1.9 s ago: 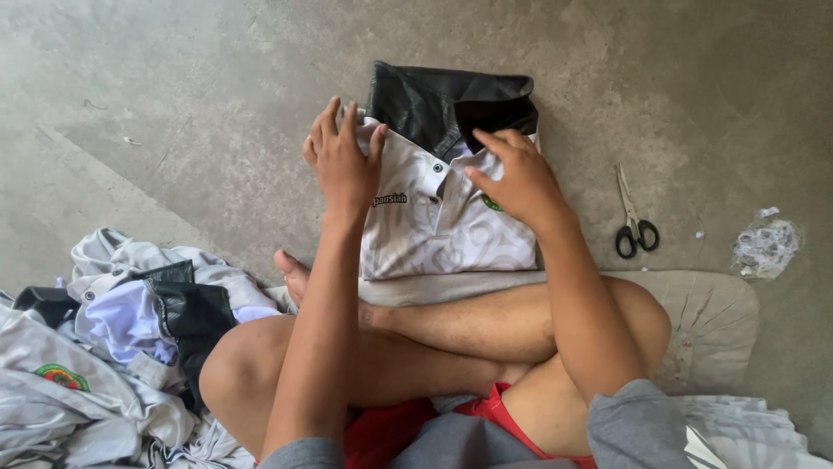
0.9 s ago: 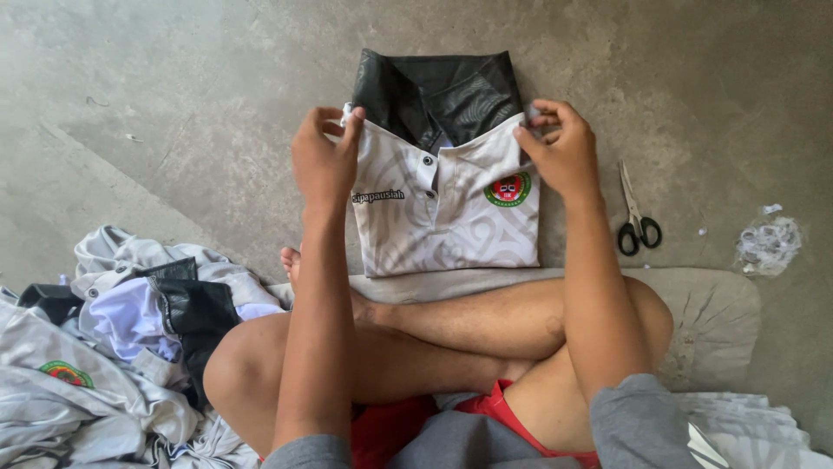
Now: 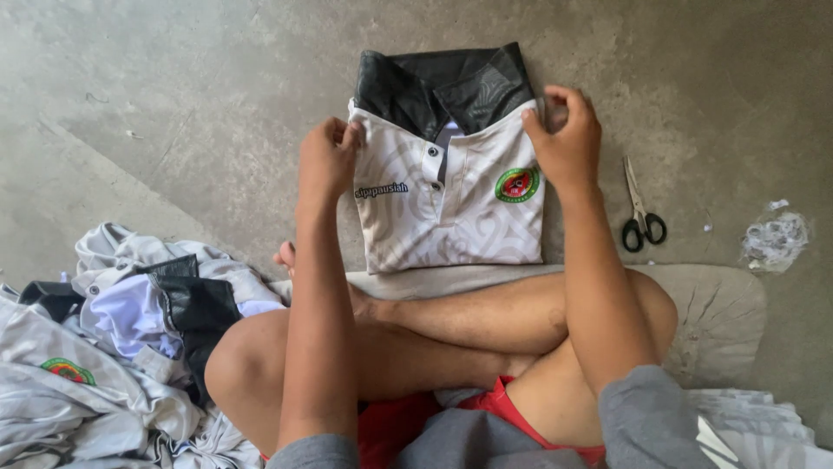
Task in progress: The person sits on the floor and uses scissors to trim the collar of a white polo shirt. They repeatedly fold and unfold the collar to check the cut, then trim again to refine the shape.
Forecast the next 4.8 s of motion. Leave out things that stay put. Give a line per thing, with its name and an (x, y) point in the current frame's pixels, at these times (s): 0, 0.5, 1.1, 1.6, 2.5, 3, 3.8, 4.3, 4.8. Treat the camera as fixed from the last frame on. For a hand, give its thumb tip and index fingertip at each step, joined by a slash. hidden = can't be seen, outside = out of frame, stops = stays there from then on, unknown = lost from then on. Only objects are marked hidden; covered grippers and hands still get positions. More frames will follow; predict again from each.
white polo shirt with black collar: (446, 163) (441, 171) (440, 172) (434, 170) (449, 178) (447, 204) (444, 198) (436, 170) (446, 174)
left hand: (360, 125)/(359, 140) (374, 187)/(356, 188) (347, 153)/(344, 149) (338, 142)/(350, 154) (403, 258)/(382, 241) (397, 267)/(382, 240) (499, 254)/(499, 233) (518, 213)/(511, 189) (524, 219)/(517, 192)
right hand: (527, 115)/(548, 91) (422, 151)/(412, 125) (391, 78)/(395, 47) (397, 55)/(400, 30) (517, 235)/(549, 205) (503, 264)/(504, 230) (558, 200)/(548, 188) (518, 136)/(520, 120) (558, 123)/(560, 106)

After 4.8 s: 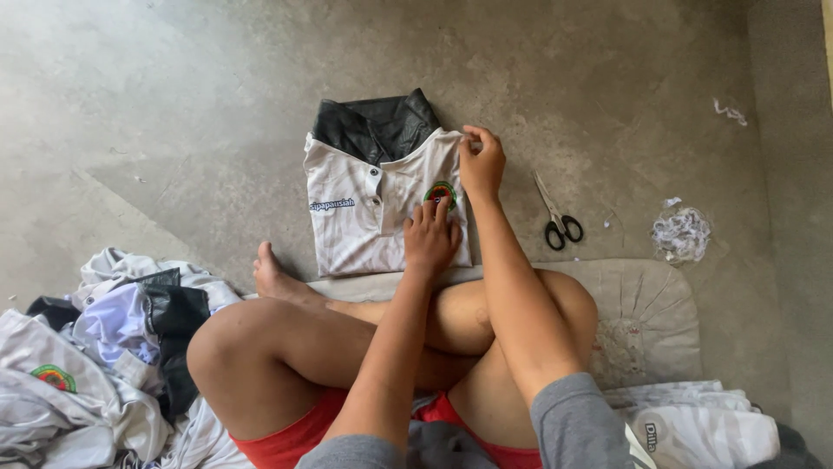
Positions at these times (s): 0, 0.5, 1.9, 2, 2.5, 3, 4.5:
left hand: (455, 222)/(447, 201) (353, 193)/(346, 173) (377, 187)/(358, 167) (380, 189)/(359, 169) (380, 198)/(363, 188) (330, 186)/(318, 179) (336, 135)/(331, 122)
right hand: (466, 139)/(467, 128) (415, 152)/(401, 138) (361, 121)/(370, 116) (371, 146)/(373, 126) (330, 185)/(333, 176) (342, 171)/(347, 164) (349, 162)/(351, 148)

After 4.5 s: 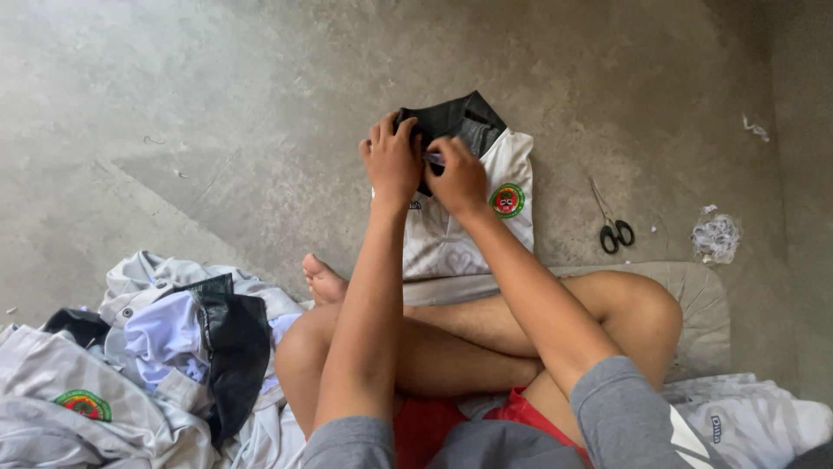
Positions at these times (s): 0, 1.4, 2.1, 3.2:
white polo shirt with black collar: (458, 189) (463, 203) (460, 213) (452, 203)
left hand: (416, 136)/(411, 122) (499, 178)/(493, 165) (505, 175)/(489, 175) (481, 223)/(473, 220)
right hand: (425, 164)/(430, 150) (523, 194)/(516, 167) (517, 177)/(504, 185) (493, 201)/(499, 202)

